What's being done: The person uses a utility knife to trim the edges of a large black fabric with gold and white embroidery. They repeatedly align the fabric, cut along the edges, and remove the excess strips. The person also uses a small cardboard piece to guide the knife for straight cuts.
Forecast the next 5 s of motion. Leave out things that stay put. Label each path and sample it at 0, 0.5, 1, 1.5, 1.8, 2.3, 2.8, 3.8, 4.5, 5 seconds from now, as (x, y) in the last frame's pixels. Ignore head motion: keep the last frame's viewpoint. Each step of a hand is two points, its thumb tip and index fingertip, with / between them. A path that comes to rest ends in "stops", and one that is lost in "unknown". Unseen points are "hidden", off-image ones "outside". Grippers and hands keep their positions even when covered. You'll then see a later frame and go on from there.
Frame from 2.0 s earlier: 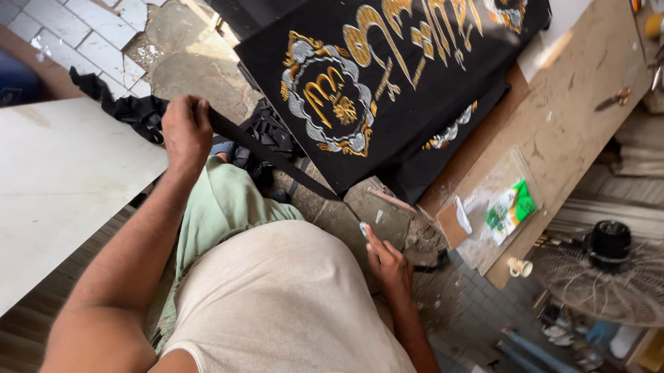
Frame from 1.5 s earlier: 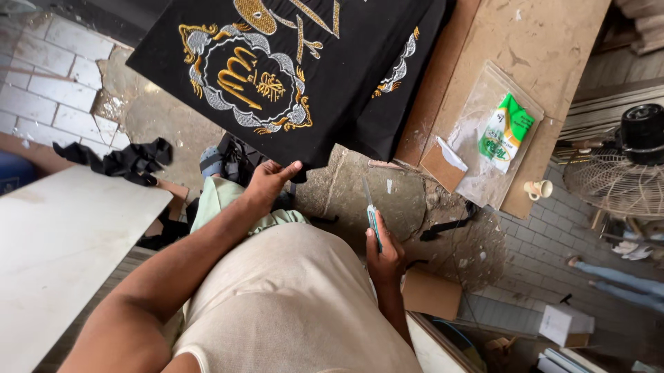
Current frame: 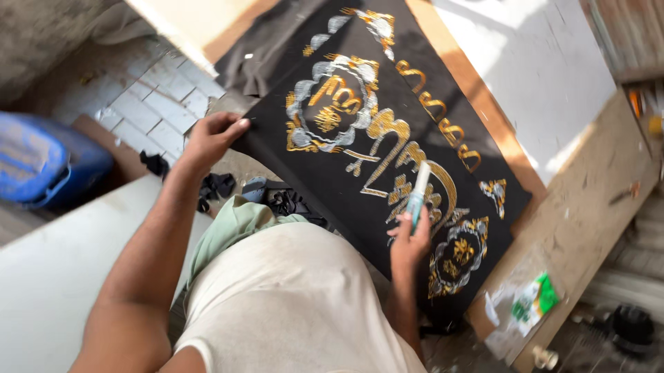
teal utility knife: (418, 194) (250, 130) (235, 123) (310, 189) (309, 177) (392, 289) (439, 371) outside (360, 236) (312, 220)
black fabric panel with large gold calligraphy: (392, 176) (382, 170) (383, 160) (389, 171) (389, 171) (389, 171) (389, 171) (416, 230) (452, 199) (432, 191)
long black fabric strip: hidden hidden (266, 169) (277, 174) (272, 166) (285, 217) (299, 265) hidden hidden hidden
left hand: (247, 123)/(245, 124) (238, 114)/(239, 116) (235, 113)/(232, 113) (195, 98)/(194, 104) (158, 101)/(160, 106) unknown
right hand: (407, 215)/(420, 202) (260, 149)/(249, 122) (241, 136)/(228, 108) (319, 204)/(309, 181) (322, 194)/(315, 173) (402, 309)/(398, 289) outside/(447, 372) outside (360, 253)/(367, 233) (324, 242)/(316, 224)

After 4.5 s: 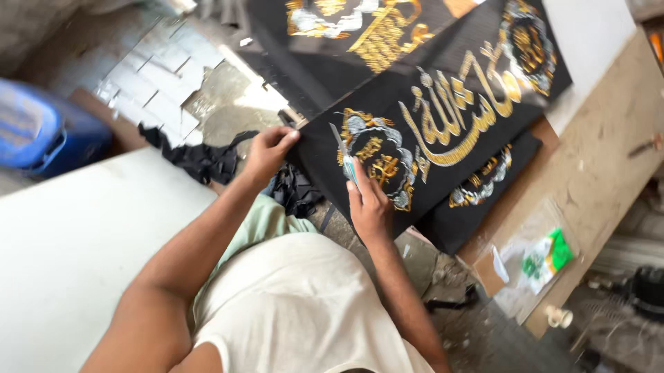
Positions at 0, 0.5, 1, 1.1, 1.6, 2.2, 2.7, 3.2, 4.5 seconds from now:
teal utility knife: (348, 164) (295, 152) (289, 147) (309, 173) (412, 298) (387, 267) (376, 267) (405, 323) (400, 300)
black fabric panel with large gold calligraphy: (446, 116) (424, 107) (426, 118) (430, 122) (449, 178) (449, 178) (449, 178) (438, 161) outside
short black fabric strip: hidden hidden (298, 179) (307, 190) (290, 196) hidden hidden hidden hidden
left hand: (297, 131)/(298, 132) (282, 138)/(281, 139) (278, 138)/(275, 139) (275, 140)/(272, 143) (275, 190)/(265, 173) (365, 249)/(362, 250) (366, 257)/(362, 253) (356, 237)/(344, 218) outside
right hand: (349, 184)/(354, 159) (309, 177)/(299, 154) (304, 168)/(292, 148) (324, 195)/(313, 176) (417, 316)/(420, 299) (396, 288)/(396, 271) (388, 285)/(379, 267) (405, 333)/(404, 319) (393, 288)/(389, 300)

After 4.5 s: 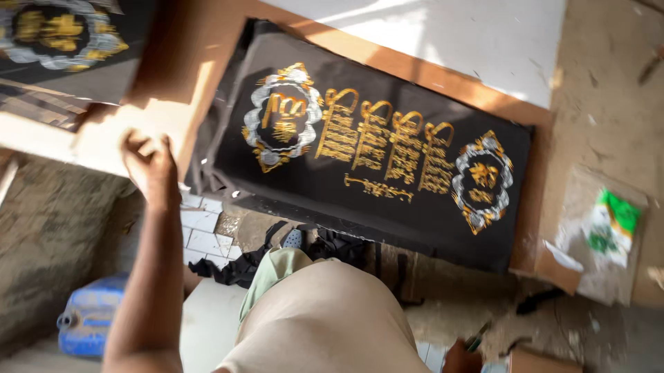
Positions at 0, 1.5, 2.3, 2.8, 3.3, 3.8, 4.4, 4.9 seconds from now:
teal utility knife: (475, 342) (558, 281) (322, 222) (257, 227) (243, 229) (269, 240) (304, 242) (463, 294)
black fabric panel with four gold text blocks: (373, 145) (376, 193) (396, 195) (398, 190) (397, 185) (402, 180) (408, 192) (408, 192)
long black fabric strip: hidden hidden hidden hidden hidden (289, 251) (291, 252) (331, 282)
right hand: (462, 331)/(465, 345) (547, 283)/(538, 288) (328, 229)/(317, 207) (279, 238)/(255, 226) (265, 240)/(245, 228) (284, 248)/(270, 235) (329, 252)/(309, 241) (488, 306)/(468, 295)

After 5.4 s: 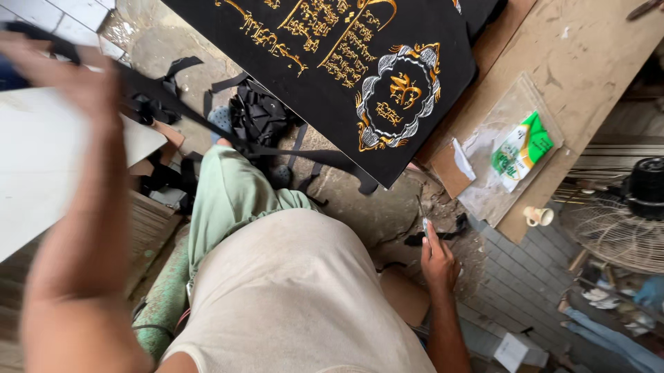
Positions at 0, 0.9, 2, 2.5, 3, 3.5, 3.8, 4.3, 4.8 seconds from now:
teal utility knife: (425, 224) (412, 248) (177, 3) outside (270, 116) (367, 203) (382, 210) (347, 123) (328, 50)
black fabric panel with four gold text blocks: (327, 31) outside outside outside outside outside outside outside outside
short black fabric strip: hidden hidden hidden (191, 58) (214, 73) hidden hidden hidden hidden
left hand: (143, 51)/(72, 37) outside outside outside (145, 2)/(144, 7) (275, 121)/(269, 108) (311, 144)/(308, 146) (82, 54)/(73, 48) outside
right hand: (424, 239)/(429, 222) (403, 250)/(425, 244) (205, 41)/(179, 1) (187, 21)/outside (289, 139)/(275, 115) (361, 220)/(374, 200) (375, 227)/(389, 209) (337, 136)/(356, 118) (317, 67)/(335, 60)

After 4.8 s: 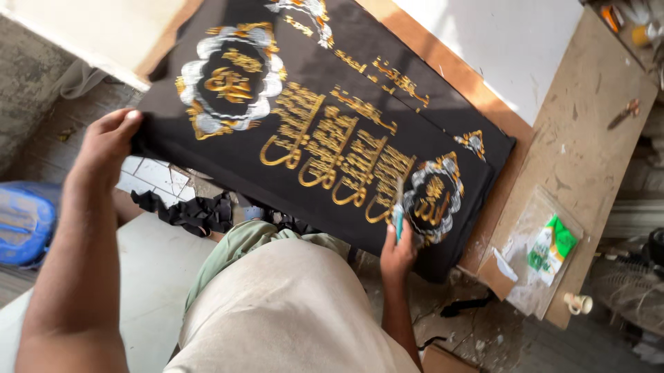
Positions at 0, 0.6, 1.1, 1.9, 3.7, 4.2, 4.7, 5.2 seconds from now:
teal utility knife: (398, 212) (258, 139) (199, 138) (169, 128) (486, 342) (476, 369) (490, 341) (366, 242)
black fabric panel with four gold text blocks: (327, 145) (363, 160) (359, 153) (368, 156) (374, 175) (409, 189) (416, 157) (418, 152)
left hand: (140, 112)/(148, 112) (191, 127)/(195, 132) (185, 126)/(187, 129) (180, 126)/(181, 131) unknown
right hand: (392, 226)/(404, 218) (269, 157)/(263, 130) (227, 157)/(200, 136) (193, 147)/(169, 126) (490, 354)/(491, 337) outside/(480, 365) (481, 352)/(492, 338) (370, 257)/(372, 237)

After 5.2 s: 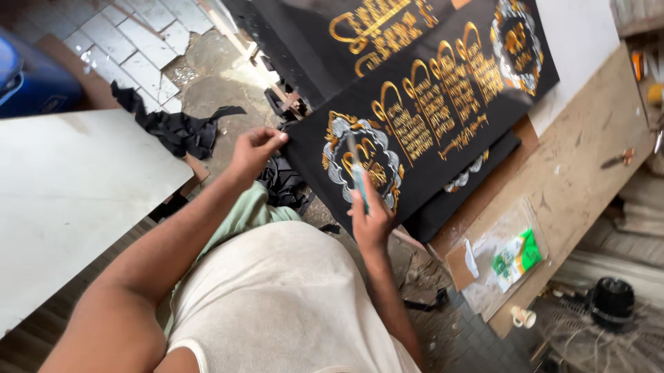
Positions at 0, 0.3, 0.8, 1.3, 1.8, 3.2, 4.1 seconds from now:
teal utility knife: (358, 176) (290, 143) (289, 145) (332, 204) (409, 294) (443, 212) (455, 206)
black fabric panel with four gold text blocks: (436, 109) (429, 105) (419, 98) (425, 114) (441, 135) hidden hidden
second black fabric panel with four gold text blocks: (379, 31) (379, 31) (379, 31) (379, 31) (379, 31) (379, 31) (391, 59)
short black fabric strip: hidden hidden (294, 168) (302, 182) hidden hidden hidden
left hand: (285, 135)/(285, 136) (281, 135)/(283, 138) (277, 137)/(275, 137) (267, 142)/(263, 141) (318, 182)/(309, 176) outside outside
right hand: (357, 193)/(366, 173) (304, 166)/(296, 143) (303, 169)/(291, 144) (347, 225)/(336, 206) (405, 303)/(415, 288) (428, 210)/(430, 223) (448, 203)/(452, 214)

